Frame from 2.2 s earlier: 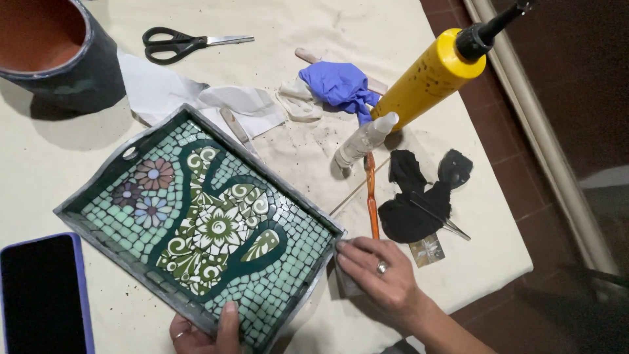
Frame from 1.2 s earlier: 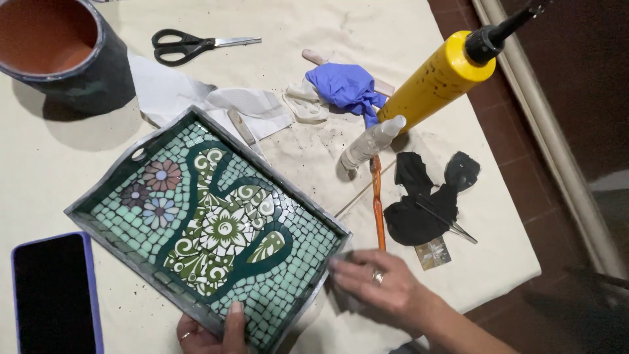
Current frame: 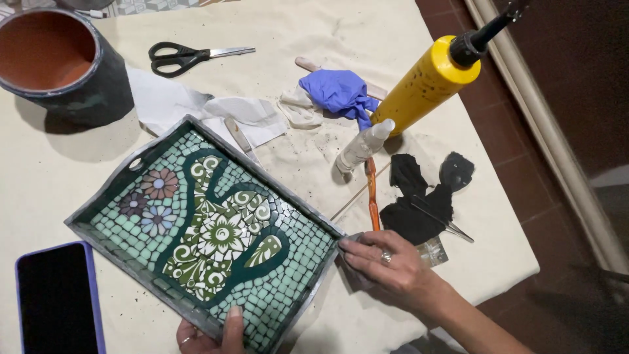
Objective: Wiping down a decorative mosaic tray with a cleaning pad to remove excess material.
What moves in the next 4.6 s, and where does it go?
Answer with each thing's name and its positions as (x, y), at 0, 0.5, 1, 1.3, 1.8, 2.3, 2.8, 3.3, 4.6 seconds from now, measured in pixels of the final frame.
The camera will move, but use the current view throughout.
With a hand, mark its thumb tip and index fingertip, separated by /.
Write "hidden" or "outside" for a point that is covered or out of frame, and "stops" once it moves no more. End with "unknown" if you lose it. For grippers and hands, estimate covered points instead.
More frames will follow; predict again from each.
green mosaic tray: (204, 236) (203, 238) (206, 237) (205, 238) (216, 235) (206, 233) (203, 238) (206, 234) (198, 221)
small gray abrasive pad: (358, 264) (346, 284) (338, 303) (332, 314) (328, 321) (350, 266) (357, 259) (363, 246) (296, 323)
left hand: (233, 315)/(199, 309) (233, 316)/(200, 307) (233, 316)/(201, 307) (231, 318)/(199, 310) (233, 313)/(202, 301) (231, 313)/(201, 302) (230, 317)/(198, 308) (230, 316)/(195, 306) (220, 297)/(216, 286)
right hand: (345, 272)/(342, 258) (339, 284)/(338, 272) (329, 299)/(326, 287) (323, 307)/(317, 294) (321, 307)/(319, 298) (343, 269)/(341, 255) (348, 260)/(347, 245) (358, 258)/(352, 243) (294, 336)/(289, 327)

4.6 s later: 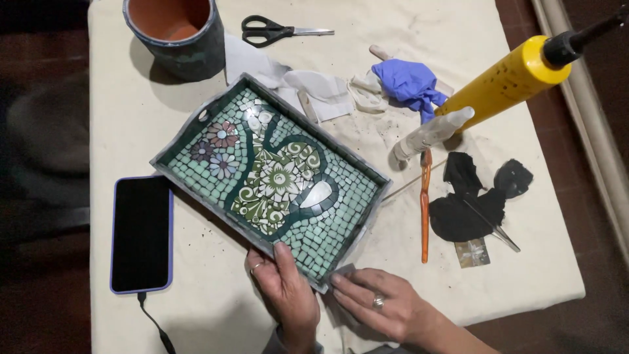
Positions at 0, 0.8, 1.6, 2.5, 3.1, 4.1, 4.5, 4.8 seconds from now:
green mosaic tray: (269, 180) (272, 179) (269, 175) (269, 177) (271, 174) (270, 174) (265, 174) (256, 160)
small gray abrasive pad: (345, 285) (347, 278) (350, 264) (338, 291) (336, 293) (354, 272) (381, 258) (414, 238)
left hand: (280, 249)/(275, 241) (284, 250)/(273, 241) (283, 249)/(270, 240) (282, 250)/(273, 238) (282, 251)/(275, 241) (285, 252)/(271, 240) (285, 255)/(269, 242) (297, 271)/(257, 254)
right hand: (341, 297)/(339, 287) (343, 298)/(339, 282) (344, 284)/(342, 267) (333, 309)/(329, 297) (332, 316)/(333, 301) (339, 301)/(342, 283) (372, 266)/(368, 254) (403, 249)/(403, 230)

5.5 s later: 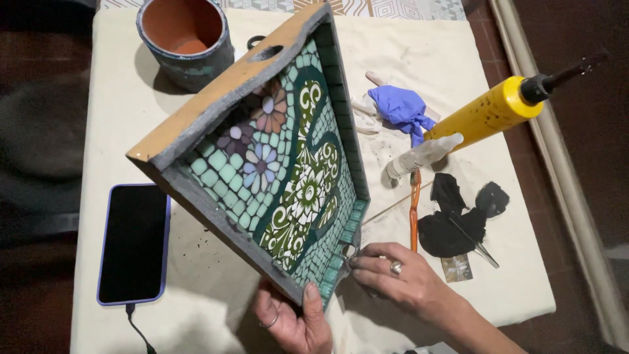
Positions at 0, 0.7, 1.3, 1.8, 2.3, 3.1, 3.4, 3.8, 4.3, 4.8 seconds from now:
green mosaic tray: (273, 167) (287, 171) (291, 174) (279, 167) (284, 170) (275, 167) (276, 166) (284, 165) (292, 172) (299, 171)
small gray abrasive pad: (366, 275) (368, 276) (364, 285) (364, 272) (373, 266) (386, 267) (383, 266) (356, 272) (357, 269) (358, 266)
right hand: (359, 281)/(358, 271) (360, 285)/(357, 277) (365, 297)/(359, 286) (362, 292)/(355, 283) (367, 272)/(361, 264) (400, 268)/(400, 265) (385, 277)/(383, 272) (358, 275)/(355, 273) (357, 279)/(354, 271) (361, 268)/(357, 265)

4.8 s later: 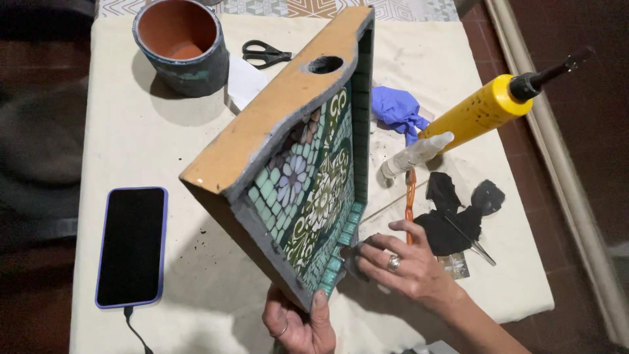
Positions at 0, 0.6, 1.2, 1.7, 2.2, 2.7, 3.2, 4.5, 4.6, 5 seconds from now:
green mosaic tray: (300, 172) (289, 171) (288, 172) (289, 176) (286, 177) (289, 178) (283, 175) (277, 180) (275, 183) (277, 187)
small gray abrasive pad: (360, 265) (364, 267) (383, 236) (374, 235) (372, 236) (372, 241) (409, 211) (367, 245) stops
left hand: (318, 297)/(282, 282) (316, 295)/(277, 283) (316, 298)/(277, 284) (315, 297)/(277, 285) (313, 297)/(276, 284) (315, 298)/(277, 285) (307, 296)/(271, 282) (300, 301)/(255, 301) (299, 301)/(257, 294) (301, 303)/(264, 286)
right hand: (363, 267)/(359, 264) (365, 266)/(361, 263) (380, 234)/(376, 234) (358, 245)/(361, 239) (367, 243)/(364, 236) (362, 249)/(364, 240) (398, 225)/(399, 206) (353, 262)/(360, 256) stops

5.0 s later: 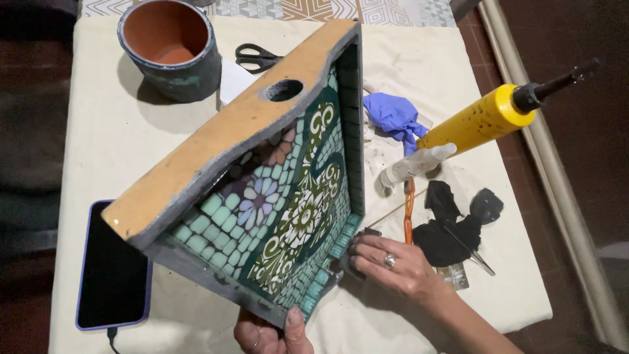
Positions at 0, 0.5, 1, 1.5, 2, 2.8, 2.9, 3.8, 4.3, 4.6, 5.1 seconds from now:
small gray abrasive pad: (360, 252) (364, 243) (364, 240) (365, 238) (361, 248) (366, 243) (362, 245) (363, 247) (396, 230) (363, 252) (366, 240)
left hand: (293, 314)/(255, 296) (295, 314)/(254, 301) (289, 312)/(254, 297) (288, 314)/(252, 298) (290, 313)/(249, 303) (289, 310)/(247, 297) (289, 310)/(250, 295) (289, 309)/(251, 294) (287, 310)/(263, 282) (285, 309)/(261, 280) (284, 313)/(246, 294)
right hand: (349, 270)/(356, 262) (347, 262)/(355, 257) (345, 264)/(356, 256) (344, 266)/(353, 256) (349, 264)/(355, 256) (353, 266)/(358, 258) (347, 263)/(357, 256) (348, 266)/(358, 259) (377, 247)/(383, 238) (344, 272)/(353, 262) (352, 262)/(356, 255)

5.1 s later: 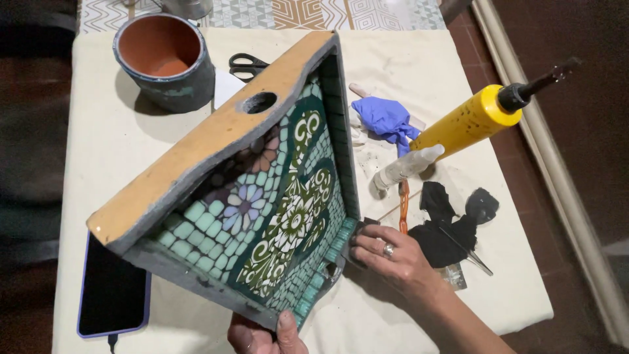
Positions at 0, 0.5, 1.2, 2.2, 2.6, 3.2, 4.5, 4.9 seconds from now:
small gray abrasive pad: (361, 242) (362, 239) (353, 251) (369, 234) (361, 246) (357, 246) (381, 230) (365, 240)
left hand: (283, 316)/(246, 299) (288, 315)/(258, 288) (286, 316)/(263, 291) (283, 314)/(254, 293) (286, 315)/(258, 295) (285, 314)/(251, 297) (285, 316)/(259, 292) (286, 315)/(261, 291)
right hand: (348, 264)/(351, 257) (342, 260)/(349, 256) (342, 273)/(348, 263) (351, 251)/(357, 244) (340, 264)/(350, 255) (342, 270)/(346, 257) (360, 246)/(362, 242) (345, 263)/(352, 255)

